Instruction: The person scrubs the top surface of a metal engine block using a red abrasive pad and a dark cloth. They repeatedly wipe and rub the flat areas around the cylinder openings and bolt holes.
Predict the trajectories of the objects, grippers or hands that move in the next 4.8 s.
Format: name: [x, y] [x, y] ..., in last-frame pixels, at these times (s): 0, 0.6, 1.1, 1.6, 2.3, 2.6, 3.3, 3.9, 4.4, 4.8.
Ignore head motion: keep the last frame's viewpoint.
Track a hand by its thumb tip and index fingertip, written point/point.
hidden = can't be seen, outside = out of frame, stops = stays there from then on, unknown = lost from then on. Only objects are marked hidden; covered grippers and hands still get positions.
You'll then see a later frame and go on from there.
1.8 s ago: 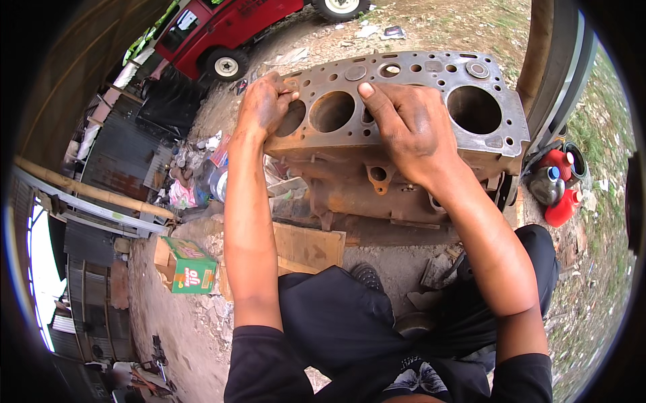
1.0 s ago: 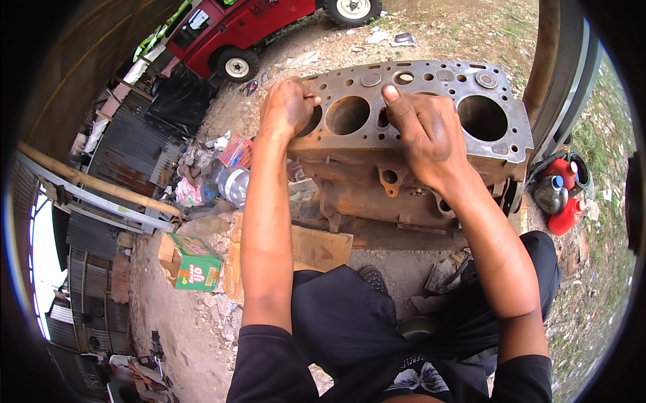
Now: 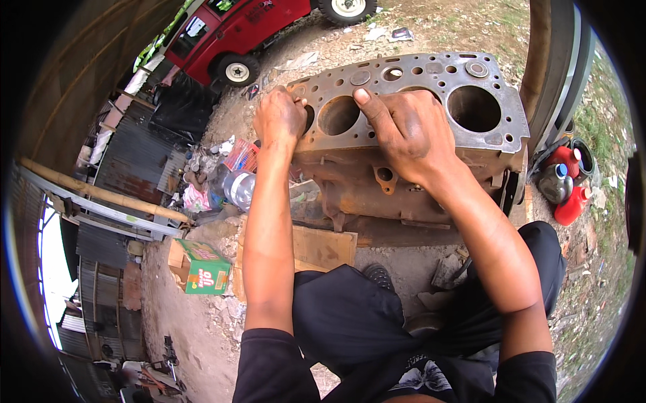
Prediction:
left hand: [306, 102]/[294, 105] [302, 101]/[292, 103] [308, 108]/[299, 108] [317, 123]/[313, 118] [314, 138]/[310, 130] [315, 140]/[309, 133] [315, 140]/[313, 132] [312, 131]/[309, 121] [321, 137]/[317, 130] [312, 120]/[308, 113]
right hand: [356, 102]/[376, 122] [346, 108]/[376, 129] [344, 110]/[376, 132] [341, 122]/[371, 133] [341, 123]/[372, 135] [338, 130]/[370, 138] [339, 131]/[377, 141] [346, 125]/[373, 139] [356, 124]/[377, 140] [353, 125]/[373, 140]

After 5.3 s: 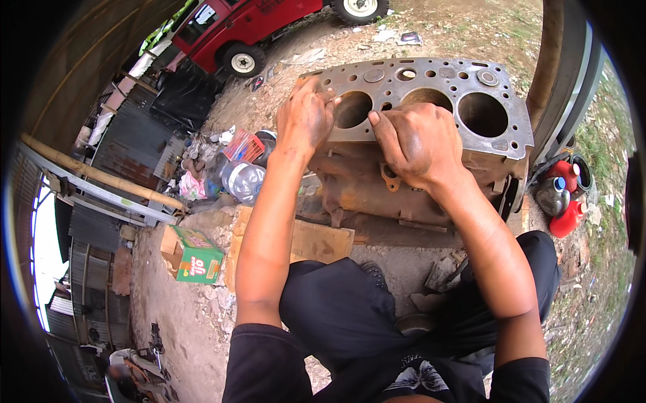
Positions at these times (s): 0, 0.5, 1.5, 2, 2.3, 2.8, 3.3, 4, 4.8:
red abrasive pad with a darkened side: hidden hidden [325, 164] [345, 150] [346, 158] [350, 112] [348, 103] [346, 102] [352, 109]
left hand: [334, 101]/[330, 94] [333, 104]/[329, 97] [304, 150]/[317, 132] [317, 141]/[320, 134] [322, 139]/[322, 132] [289, 130]/[297, 120] [283, 120]/[290, 108] [317, 71]/[322, 84] [318, 80]/[326, 87]
right hand: [373, 117]/[387, 136] [371, 120]/[386, 136] [333, 153]/[336, 131] [336, 172]/[323, 129] [335, 157]/[323, 131] [358, 135]/[347, 127] [351, 126]/[356, 118] [352, 123]/[348, 114] [355, 133]/[354, 121]

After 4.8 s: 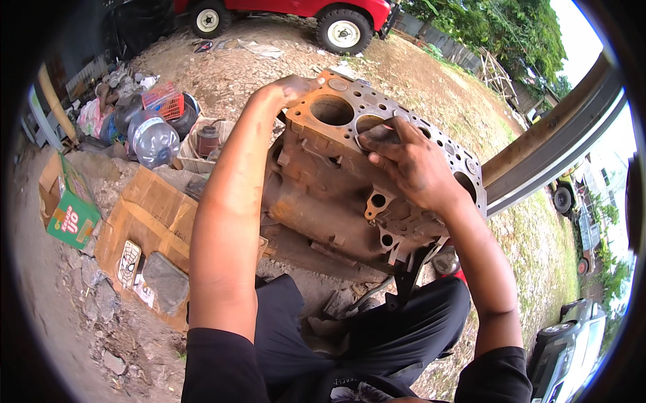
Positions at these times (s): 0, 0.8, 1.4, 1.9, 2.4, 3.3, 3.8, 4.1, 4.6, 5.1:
red abrasive pad with a darkened side: [378, 134] [362, 126] [376, 139] [368, 132] [351, 123] [340, 117] [353, 126] [336, 116] [326, 111] [324, 112]
left hand: [323, 83]/[316, 92] [330, 80]/[319, 100] [322, 77]/[321, 95] [322, 78]/[316, 95] [328, 80]/[328, 96] [330, 76]/[333, 90] [329, 78]/[332, 91] [331, 82]/[330, 92] [330, 81]/[335, 98] [300, 84]/[314, 102]
right hand: [371, 156]/[367, 144] [361, 153]/[356, 141] [370, 163]/[359, 143] [367, 158]/[353, 141] [357, 151]/[339, 134] [353, 150]/[335, 132] [358, 150]/[341, 132] [347, 144]/[330, 129] [336, 137]/[325, 123] [332, 139]/[315, 122]

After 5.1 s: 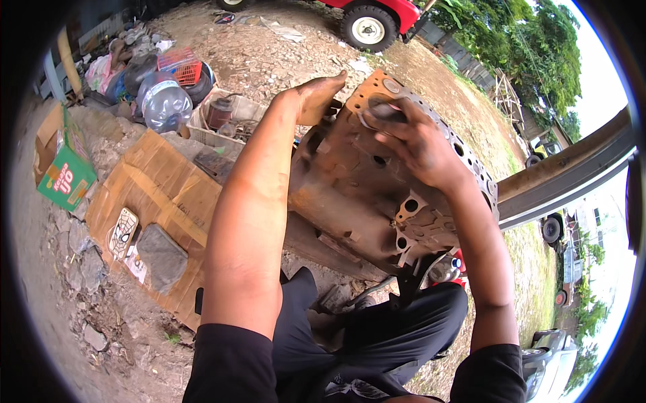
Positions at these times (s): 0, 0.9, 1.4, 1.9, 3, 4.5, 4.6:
red abrasive pad with a darkened side: [382, 114] [385, 117] [377, 105] [363, 97] [372, 105] [383, 113] [377, 108]
left hand: [348, 77]/[353, 97] [336, 99]/[344, 108] [335, 108]/[342, 103] [329, 110]/[338, 99] [330, 112]/[336, 106] stops
right hand: [384, 142]/[371, 121] [380, 137]/[372, 119] [371, 129]/[363, 113] [362, 123]/[356, 107] [373, 131]/[363, 114] stops

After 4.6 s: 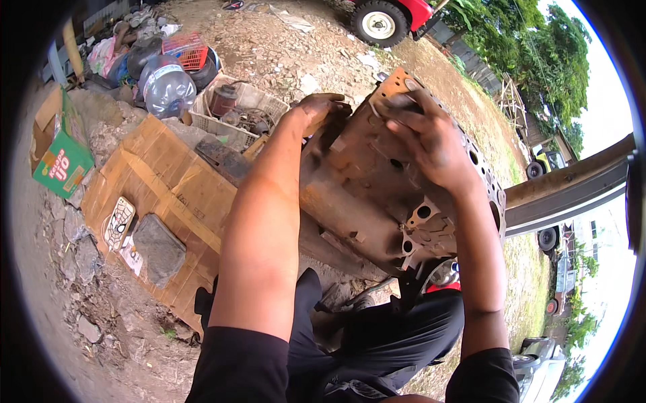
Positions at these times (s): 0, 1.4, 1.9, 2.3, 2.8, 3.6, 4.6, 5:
red abrasive pad with a darkened side: [398, 103] [397, 101] [402, 105] [402, 101] [407, 104] [428, 135] [394, 102] [394, 100]
left hand: [342, 100]/[347, 99] [344, 110]/[353, 100] [344, 110]/[351, 99] [344, 109]/[350, 97] [343, 108]/[351, 98] [343, 112]/[353, 103] [348, 112]/[357, 110] [349, 112]/[356, 109]
right hand: [388, 124]/[380, 104] [395, 130]/[388, 111] [406, 132]/[396, 113] [402, 130]/[395, 111] [403, 133]/[399, 116] [416, 149]/[409, 129] [390, 126]/[382, 107] [393, 130]/[384, 106]

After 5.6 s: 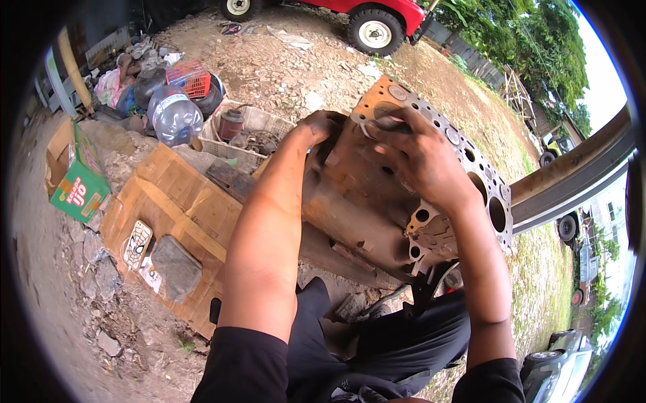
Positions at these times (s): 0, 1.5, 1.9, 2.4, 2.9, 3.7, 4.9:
red abrasive pad with a darkened side: [386, 124] [426, 144] [425, 140] [405, 124] [421, 138] [421, 133] [416, 139]
left hand: [348, 130]/[355, 127] [345, 131]/[352, 125] [343, 128]/[350, 123] [350, 114]/[354, 122] [402, 78]/[385, 61] [381, 82]/[378, 65] [383, 87]/[386, 80]
right hand: [385, 154]/[378, 132] [421, 166]/[410, 148] [417, 162]/[409, 146] [406, 155]/[398, 138] [418, 162]/[409, 144] [418, 161]/[410, 145] [413, 165]/[406, 149]

